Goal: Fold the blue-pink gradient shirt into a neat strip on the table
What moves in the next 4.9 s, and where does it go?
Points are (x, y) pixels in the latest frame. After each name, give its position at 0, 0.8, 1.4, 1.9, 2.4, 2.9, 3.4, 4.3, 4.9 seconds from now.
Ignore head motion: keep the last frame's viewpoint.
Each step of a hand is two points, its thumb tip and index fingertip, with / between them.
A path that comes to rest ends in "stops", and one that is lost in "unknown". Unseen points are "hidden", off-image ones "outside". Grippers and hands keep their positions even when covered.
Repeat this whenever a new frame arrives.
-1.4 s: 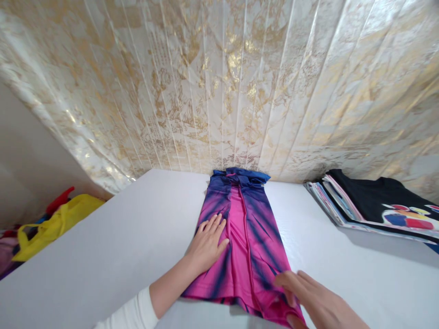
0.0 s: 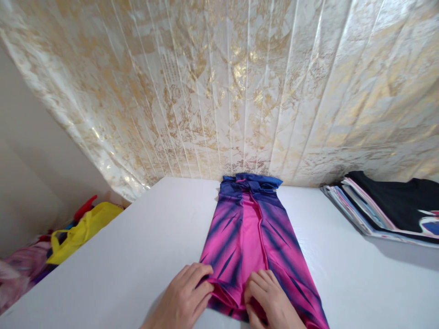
blue-pink gradient shirt: (252, 238) (249, 242) (249, 244) (255, 222) (255, 213) (256, 213) (256, 216) (257, 222) (257, 225)
left hand: (209, 288)/(213, 292) (191, 317)/(203, 326) (189, 328)/outside (215, 239)/(224, 240) (221, 238)/(227, 241) (222, 238)/(224, 243) (222, 223)/(229, 210) (238, 183)/(236, 178) (238, 182)/(236, 177)
right hand: (258, 306)/(249, 309) (242, 317)/outside (250, 269)/(240, 262) (251, 200)/(248, 193) (254, 227)/(251, 230) (252, 250)/(248, 248) (253, 249)/(250, 254) (254, 255)/(254, 264) (249, 267)/(257, 277)

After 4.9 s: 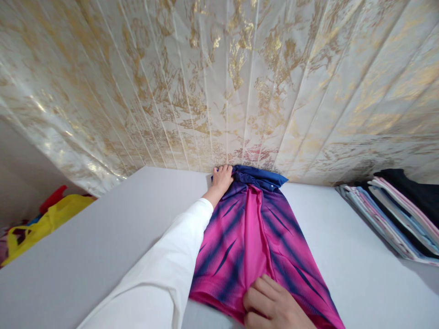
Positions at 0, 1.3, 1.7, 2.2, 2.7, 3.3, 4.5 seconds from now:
blue-pink gradient shirt: (255, 238) (256, 241) (256, 242) (253, 243) (255, 244) stops
left hand: (233, 177)/(231, 170) (194, 296)/(199, 299) (197, 302)/(199, 304) (188, 312)/(192, 322) (199, 319)/(202, 312) (194, 297)/(195, 310) (198, 310)/(206, 310)
right hand: (243, 322)/outside (216, 285)/(216, 287) (214, 279)/(212, 287) (223, 272)/(210, 257) (247, 286)/(239, 282) (247, 303)/(238, 317) (262, 324)/outside

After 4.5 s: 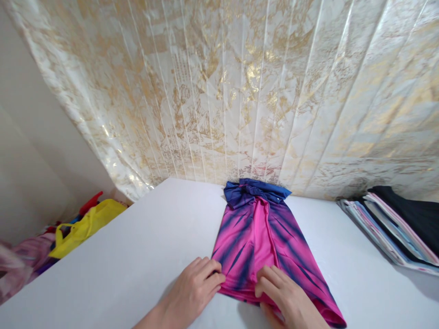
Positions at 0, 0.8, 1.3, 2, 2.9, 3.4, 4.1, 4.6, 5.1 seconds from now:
blue-pink gradient shirt: (263, 240) (263, 242) (263, 245) (263, 246) (269, 252) stops
left hand: (220, 282)/(226, 285) (242, 297)/(244, 297) (239, 304)/(240, 311) outside/(271, 314) outside/(285, 328) outside (265, 267)/(269, 245) (266, 274)/(258, 242) outside
right hand: (269, 299)/(260, 303) (264, 302)/(265, 318) (274, 310)/(267, 314) (303, 314)/(297, 319) outside/(390, 319) outside (323, 289)/(304, 271) (279, 266)/(290, 244) (283, 306)/(273, 278)

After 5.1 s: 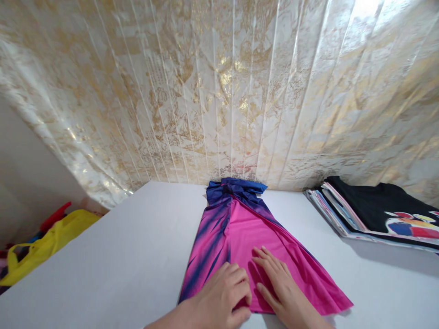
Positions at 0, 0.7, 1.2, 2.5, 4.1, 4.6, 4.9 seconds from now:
blue-pink gradient shirt: (245, 243) (243, 247) (244, 248) (235, 241) (235, 248) stops
left hand: (247, 319)/(247, 307) (251, 325)/(262, 310) (273, 309)/(285, 293) (255, 255)/(255, 224) (245, 299)/(261, 291) (253, 319)/(262, 318) (241, 293)/(256, 288)
right hand: (256, 286)/(249, 264) (305, 259)/(300, 252) (316, 259)/(323, 264) (258, 205)/(250, 208) (304, 328)/(295, 328) unknown

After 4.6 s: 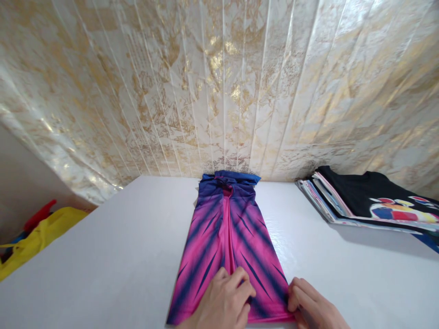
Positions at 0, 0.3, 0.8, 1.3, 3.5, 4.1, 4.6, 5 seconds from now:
blue-pink gradient shirt: (228, 240) (228, 240) (227, 234) (226, 228) (227, 228) (227, 227) (228, 229) (227, 225)
left hand: (245, 303)/(254, 301) (234, 280)/(248, 275) (251, 289)/(256, 261) (244, 276)/(256, 269) unknown

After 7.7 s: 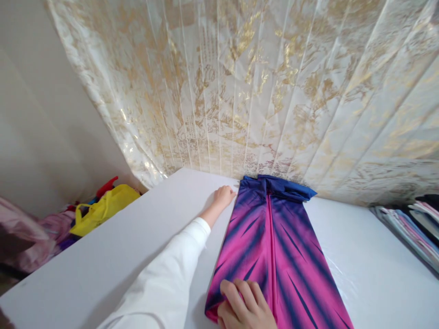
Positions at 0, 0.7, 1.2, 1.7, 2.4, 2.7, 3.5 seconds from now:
right hand: (225, 296)/(223, 311) (222, 294)/(221, 311) (219, 296)/(221, 313) (227, 310)/(222, 315) (214, 299)/(221, 315) (219, 301)/(223, 317) (215, 312)/(219, 316)

